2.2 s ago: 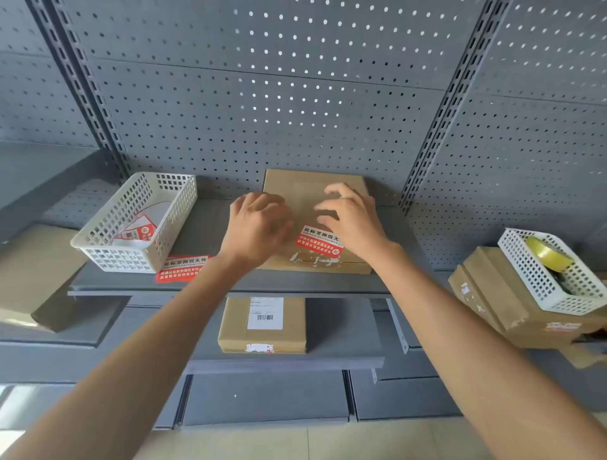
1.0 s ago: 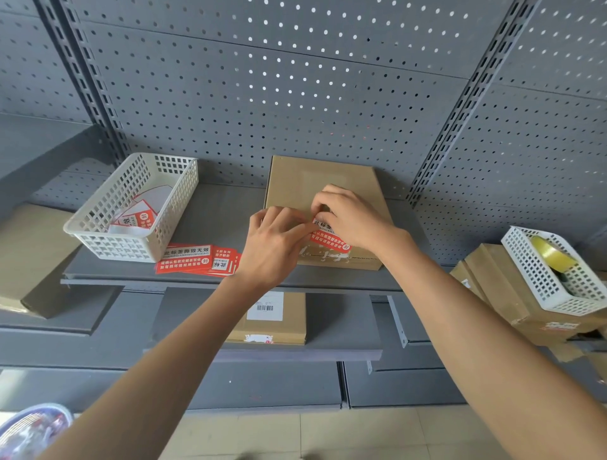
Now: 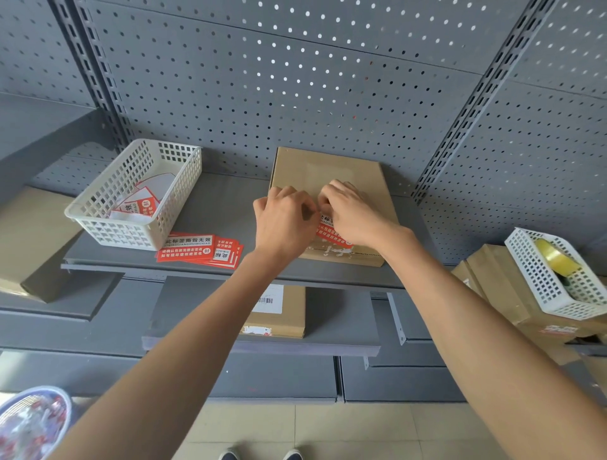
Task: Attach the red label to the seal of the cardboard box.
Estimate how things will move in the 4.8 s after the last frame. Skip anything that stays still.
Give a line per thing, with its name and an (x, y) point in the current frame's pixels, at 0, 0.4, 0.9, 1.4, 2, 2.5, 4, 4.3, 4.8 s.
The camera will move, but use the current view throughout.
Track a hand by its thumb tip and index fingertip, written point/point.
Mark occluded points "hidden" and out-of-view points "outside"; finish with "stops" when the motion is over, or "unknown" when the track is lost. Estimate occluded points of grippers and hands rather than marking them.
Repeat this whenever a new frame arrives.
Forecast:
right hand: (340, 205)/(326, 210) (326, 212)/(331, 197) (329, 213)/(334, 198) (333, 213)/(331, 205) (334, 215)/(331, 219) (336, 217)/(333, 221) (354, 226)/(350, 227) (358, 229)/(354, 226) (362, 234)/(360, 234)

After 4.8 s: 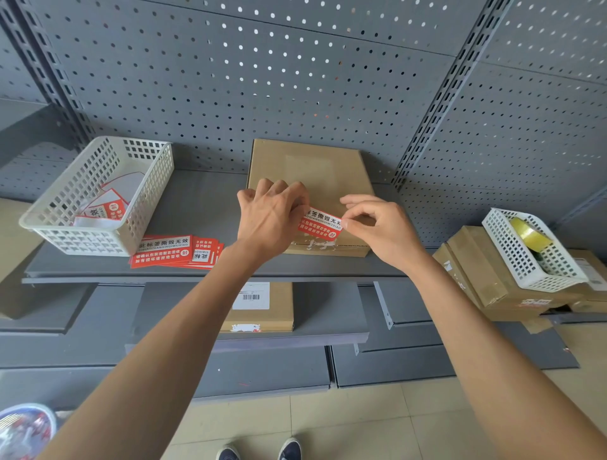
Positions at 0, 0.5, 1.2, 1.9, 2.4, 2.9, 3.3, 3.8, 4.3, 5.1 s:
left hand: (302, 201)/(301, 203) (301, 202)/(302, 203) (299, 205)/(296, 205) (298, 202)/(293, 205) (297, 201)/(293, 206) (299, 201)/(294, 205) (298, 201)/(294, 205) (296, 201)/(296, 204) (296, 220)/(291, 217) (296, 219)/(291, 220)
right hand: (345, 225)/(342, 226) (311, 211)/(310, 212) (315, 210)/(313, 208) (327, 214)/(325, 215) (327, 214)/(325, 212) (344, 221)/(340, 221) (343, 220)/(339, 220) (308, 212)/(305, 212) (312, 212)/(309, 210) (331, 217)/(328, 215)

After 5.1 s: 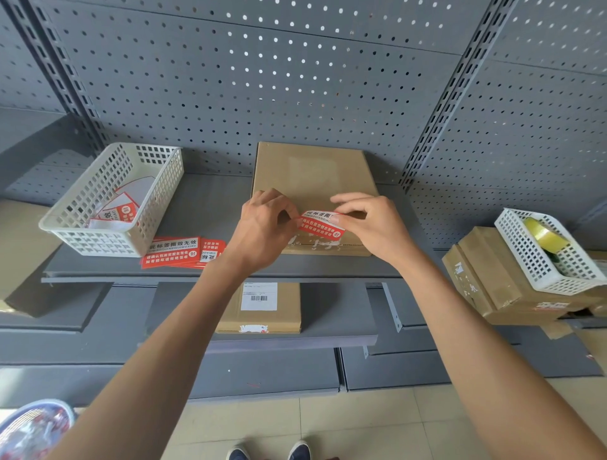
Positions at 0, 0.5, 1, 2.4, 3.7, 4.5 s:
right hand: (335, 218)/(332, 216) (334, 219)/(332, 219) (334, 218)/(333, 218) (330, 224)/(332, 208) (342, 201)/(347, 190) (345, 231)/(346, 232)

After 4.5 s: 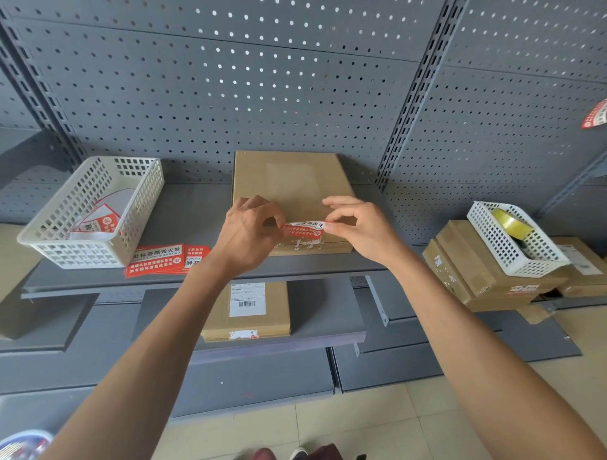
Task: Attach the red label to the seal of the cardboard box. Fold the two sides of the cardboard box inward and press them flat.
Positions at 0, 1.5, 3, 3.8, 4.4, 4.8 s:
red and white seal label: (303, 230) (307, 228) (308, 248) (308, 211) (300, 182) (298, 178)
flat brown cardboard box: (292, 202) (292, 202) (296, 202) (296, 186) (300, 176) (304, 171)
left hand: (286, 226)/(281, 225) (288, 228)/(281, 232) (286, 250)/(285, 250) (285, 201)/(285, 210) (277, 170)/(277, 182) (276, 167)/(276, 182)
right hand: (325, 228)/(325, 229) (333, 228)/(330, 220) (326, 239)/(325, 238) (324, 202)/(327, 206) (321, 173)/(322, 179) (322, 168)/(322, 172)

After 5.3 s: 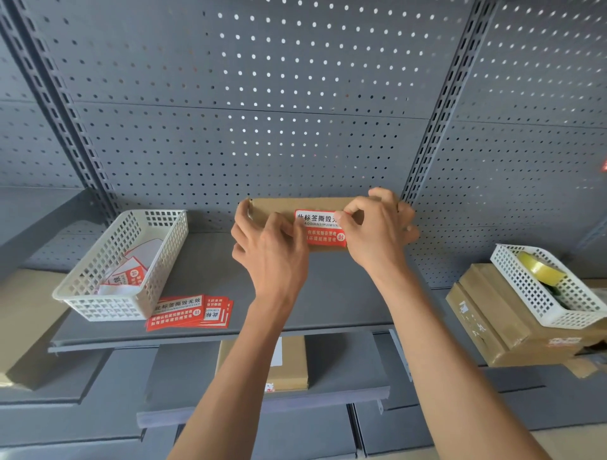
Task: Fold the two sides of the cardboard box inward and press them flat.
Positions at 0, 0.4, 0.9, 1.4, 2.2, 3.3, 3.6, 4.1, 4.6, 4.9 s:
left hand: (300, 217)/(295, 239) (299, 218)/(296, 237) (301, 219)/(292, 242) (301, 219)/(293, 241) (302, 211)/(292, 234) (308, 202)/(290, 231) (298, 206)/(286, 233) (320, 210)/(288, 233) (302, 211)/(289, 232) (297, 212)/(286, 226)
right hand: (339, 212)/(344, 221) (336, 211)/(344, 219) (336, 214)/(345, 222) (335, 213)/(350, 223) (343, 209)/(371, 183) (335, 200)/(382, 178) (352, 200)/(392, 176) (324, 206)/(379, 176) (341, 205)/(375, 177) (359, 205)/(377, 177)

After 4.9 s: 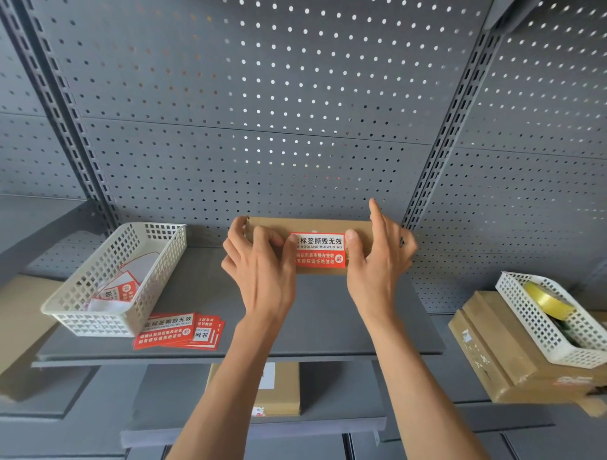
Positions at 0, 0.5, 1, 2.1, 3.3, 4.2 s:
red and white seal label: (318, 250) (317, 250) (317, 247) (318, 233) stops
flat brown cardboard box: (323, 245) (323, 244) (323, 242) (324, 231) stops
left hand: (292, 235)/(281, 249) (310, 246)/(278, 246) (299, 244)/(279, 243) (298, 237)/(279, 225) (307, 235)/(283, 219) (303, 223)/(282, 228)
right hand: (356, 230)/(376, 203) (319, 236)/(379, 205) (341, 232)/(391, 203) (341, 223)/(393, 189) (326, 233)/(381, 185) (347, 220)/(388, 187)

